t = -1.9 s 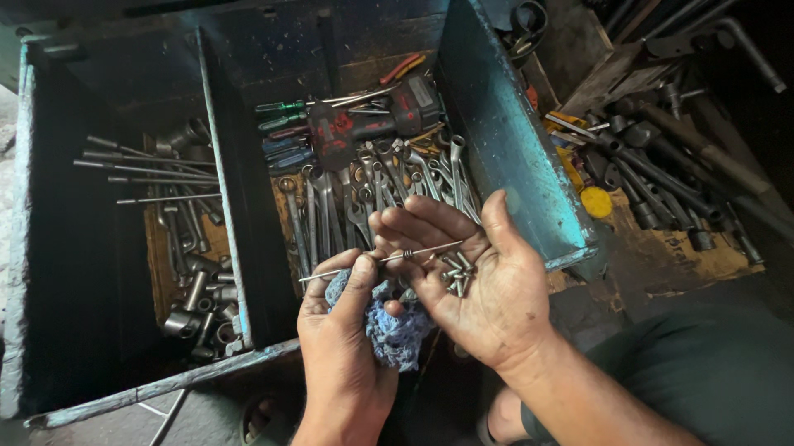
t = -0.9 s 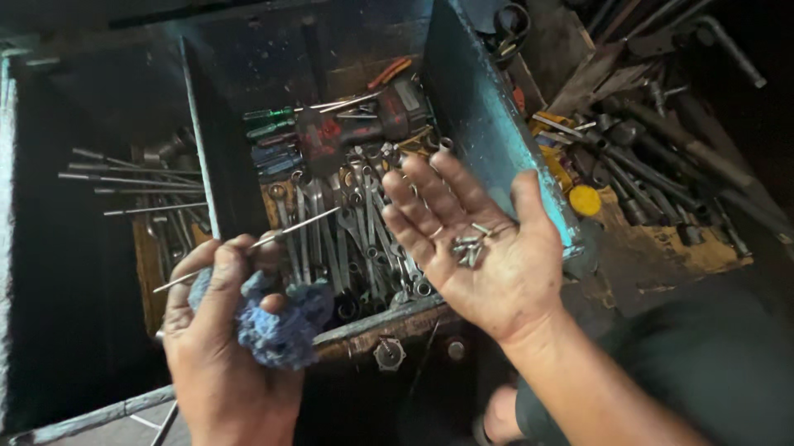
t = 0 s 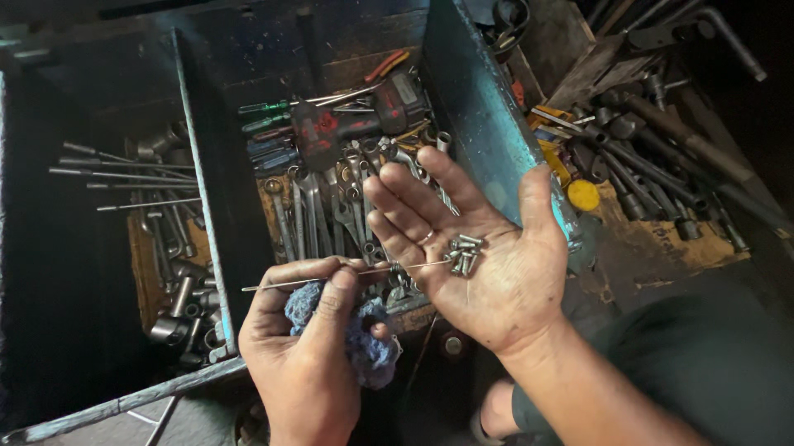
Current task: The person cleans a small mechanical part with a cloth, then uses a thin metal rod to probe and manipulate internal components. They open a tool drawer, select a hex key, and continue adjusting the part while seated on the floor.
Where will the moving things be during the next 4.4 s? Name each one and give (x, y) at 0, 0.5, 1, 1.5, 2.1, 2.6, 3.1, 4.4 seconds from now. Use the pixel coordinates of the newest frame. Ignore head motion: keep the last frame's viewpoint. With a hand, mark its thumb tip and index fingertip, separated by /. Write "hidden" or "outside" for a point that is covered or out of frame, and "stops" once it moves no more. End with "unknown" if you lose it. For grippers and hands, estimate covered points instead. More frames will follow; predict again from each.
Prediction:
thin metal rod: (347, 275) (346, 274) (348, 275) (361, 269) (361, 272) (369, 276) (369, 275) (354, 269)
blue cloth rag: (356, 334) (357, 334) (359, 333) (366, 330) (367, 332) (372, 336) (372, 335) (361, 333)
left hand: (345, 279)/(335, 272) (345, 276)/(336, 268) (350, 275)/(340, 271) (348, 269)/(344, 259) (350, 272)/(344, 262) (361, 276)/(356, 268) (361, 275)/(355, 267) (339, 268)/(336, 257)
right hand: (548, 164)/(429, 151) (552, 162)/(437, 153) (544, 165)/(431, 159) (534, 169)/(425, 170) (538, 168)/(435, 163) (546, 160)/(440, 156) (546, 161)/(438, 158) (521, 175)/(424, 183)

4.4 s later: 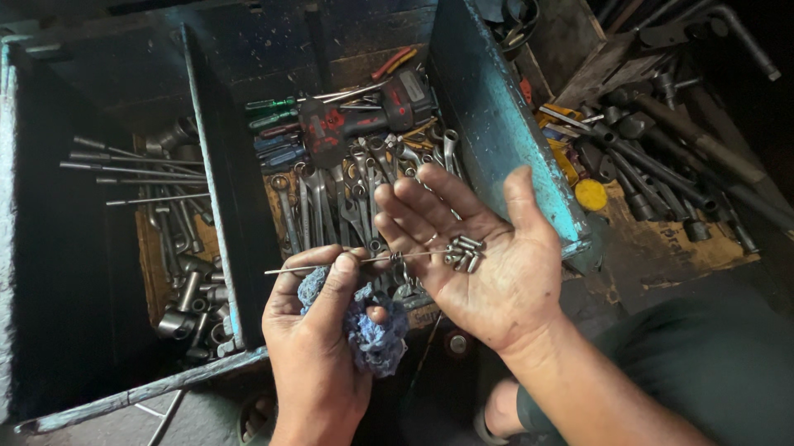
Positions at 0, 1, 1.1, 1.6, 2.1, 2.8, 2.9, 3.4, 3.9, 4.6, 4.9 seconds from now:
thin metal rod: (359, 261) (366, 265) (367, 263) (345, 261) (375, 272) (376, 257) (376, 259) (375, 257) (437, 315) (331, 240) (339, 244)
blue cloth rag: (365, 325) (344, 326) (344, 323) (329, 320) (346, 330) (351, 331) (350, 331) (357, 323) (393, 341) (309, 292) (319, 304)
left hand: (344, 260)/(340, 250) (355, 257)/(355, 250) (356, 257)/(356, 250) (331, 252)/(326, 242) (369, 266)/(367, 249) (385, 278)/(386, 245) (384, 278)/(387, 248) (378, 267)/(351, 210) (436, 301)/(401, 227) (319, 233)/(282, 175) (337, 244)/(307, 180)
right hand: (527, 169)/(429, 175) (401, 250)/(399, 297) (400, 250)/(396, 297) (419, 260)/(416, 295) (406, 274)/(401, 302) (403, 275)/(403, 292) (402, 278)/(401, 293) (406, 259)/(399, 271) (431, 234)/(420, 245) (388, 300)/(383, 302) (385, 308)/(374, 307)

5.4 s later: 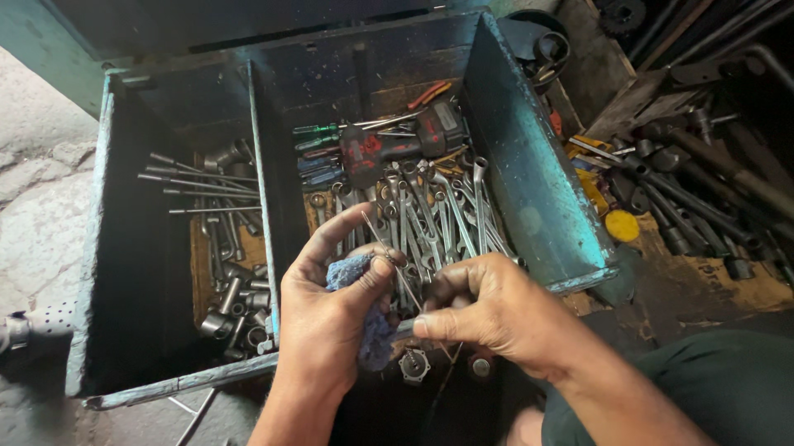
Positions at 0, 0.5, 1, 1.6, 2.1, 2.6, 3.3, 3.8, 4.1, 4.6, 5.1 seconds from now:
thin metal rod: (392, 263) (400, 273) (405, 284) (399, 286) (417, 278) (413, 215) (358, 221) (433, 308) (458, 328) hidden hidden
blue cloth rag: (370, 317) (374, 321) (373, 320) (367, 324) (388, 331) (389, 308) (352, 313) (400, 313) (435, 345) (439, 339) (433, 338)
handful of small screws: hidden hidden hidden hidden hidden hidden hidden hidden (459, 360) (460, 349) (461, 336)
left hand: (391, 263)/(367, 210) (395, 265)/(375, 217) (392, 263)/(376, 218) (388, 265)/(376, 228) (417, 276)/(412, 239) (422, 262)/(422, 239) (375, 255)/(372, 229) (431, 301)/(435, 287) (456, 328)/(452, 323) (461, 315)/(461, 310) (462, 311)/(460, 303)
right hand: (420, 327)/(427, 328) (417, 334)/(418, 334) (426, 334)/(419, 339) (435, 376)/(437, 363) (429, 335)/(428, 333) (469, 230)/(468, 275) (456, 349)/(466, 368) (472, 324)/(457, 343) (461, 312)/(443, 328) (485, 289)/(442, 303) (475, 292)/(445, 287)

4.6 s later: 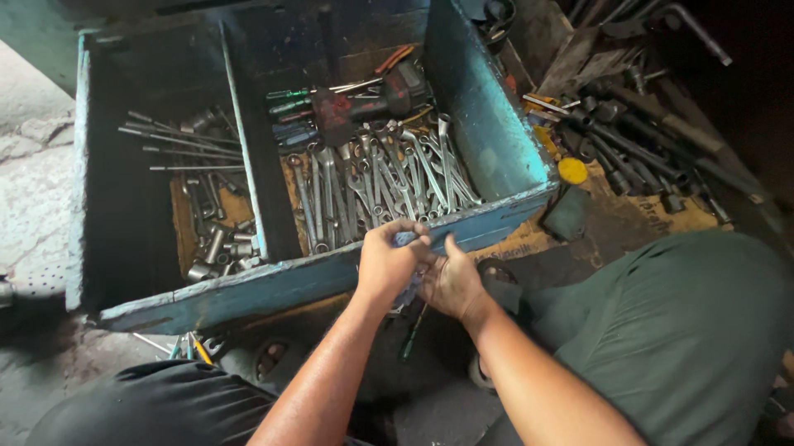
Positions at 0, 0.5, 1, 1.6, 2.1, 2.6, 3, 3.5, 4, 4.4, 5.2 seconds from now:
thin metal rod: hidden hidden hidden hidden (410, 217) (407, 214) (388, 203) (355, 183) (305, 153) (317, 183) (332, 176)
blue cloth rag: (407, 264) (400, 251) (375, 214) (383, 215) (385, 218) (384, 220) (392, 221) (380, 206) (313, 214) (293, 218) (316, 214)
handful of small screws: (430, 291) (429, 273) (415, 243) (417, 240) (417, 241) (417, 242) (423, 242) (420, 249) hidden hidden hidden
left hand: (426, 241)/(426, 237) (424, 225)/(423, 220) (400, 208)/(401, 201) (403, 211)/(403, 202) (404, 215)/(407, 209) (398, 220)/(406, 215) (410, 219)/(406, 214) (404, 192)/(404, 188) (316, 165)/(319, 173) (292, 162)/(303, 175) (306, 163)/(324, 178)
right hand: (450, 236)/(412, 250) (441, 234)/(413, 230) (436, 200)/(399, 205) (442, 198)/(401, 201) (442, 199)/(395, 200) (442, 197)/(389, 196) (443, 197)/(389, 198) (433, 209)/(404, 212) (387, 407)/(402, 410) (430, 335)/(430, 342) (455, 326)/(453, 328)

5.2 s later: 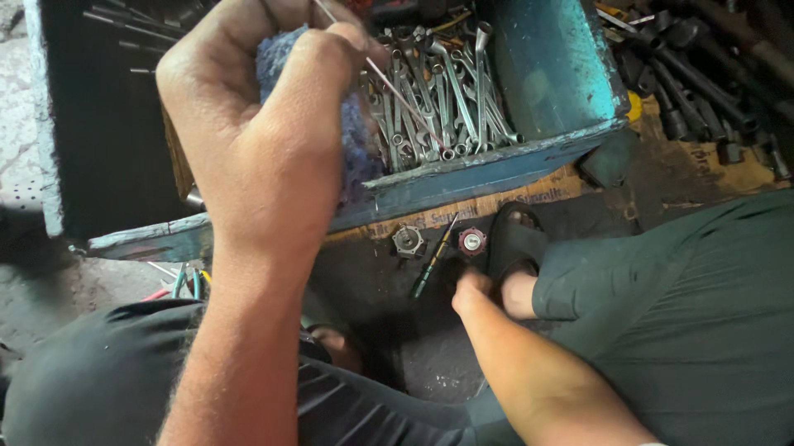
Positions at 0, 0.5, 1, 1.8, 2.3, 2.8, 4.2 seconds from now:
thin metal rod: (368, 62) (367, 62) (370, 73) (386, 95) (381, 90) (383, 88) (340, 43)
blue cloth rag: (341, 121) (341, 123) (344, 131) (356, 150) (356, 143) (358, 144) (333, 110)
left hand: (329, 35)/(356, 65) (326, 37)/(353, 50) (327, 48)/(358, 56) (333, 71)/(359, 80) (338, 52)/(361, 64) (340, 62)/(362, 67) (325, 44)/(347, 51)

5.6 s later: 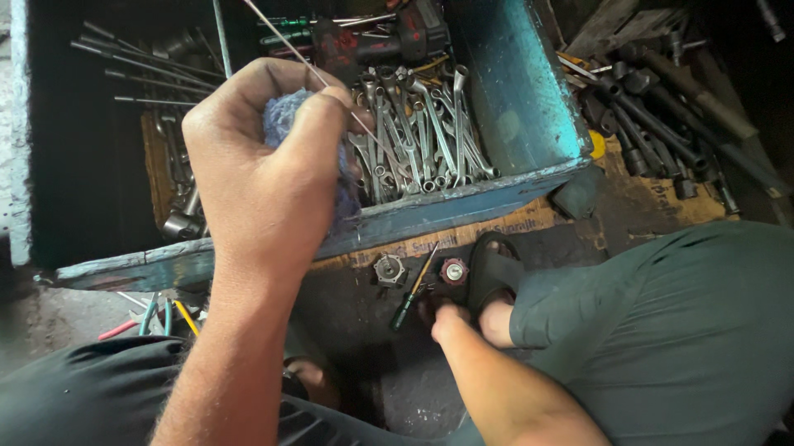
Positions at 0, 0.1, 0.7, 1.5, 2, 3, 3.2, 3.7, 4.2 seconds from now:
thin metal rod: (328, 85) (334, 81) (438, 154) (478, 155) (525, 127) (673, 41) (733, 45) (713, 8) outside
blue cloth rag: (320, 149) (315, 140) (411, 178) (432, 179) (433, 231) (433, 294) (440, 273) (483, 142) (465, 82)
round metal housing with red gasket: (454, 271) (454, 271) (454, 271) (454, 271) (454, 271) (531, 228) (566, 209) outside outside
left hand: (327, 96)/(346, 99) (337, 99)/(347, 102) (430, 178)/(427, 173) (461, 179)/(452, 176) (450, 278)/(449, 272) (498, 307)/(481, 304) (552, 213)/(523, 207) (497, 47)/(503, 85) (514, 41)/(521, 64)
right hand: (438, 293)/(437, 296) (432, 297)/(429, 301) (460, 277)/(462, 289) (481, 139)/(467, 154) (759, 5)/(736, 27) (687, 44)/(679, 59) (767, 11)/(742, 31) outside/(601, 5) outside

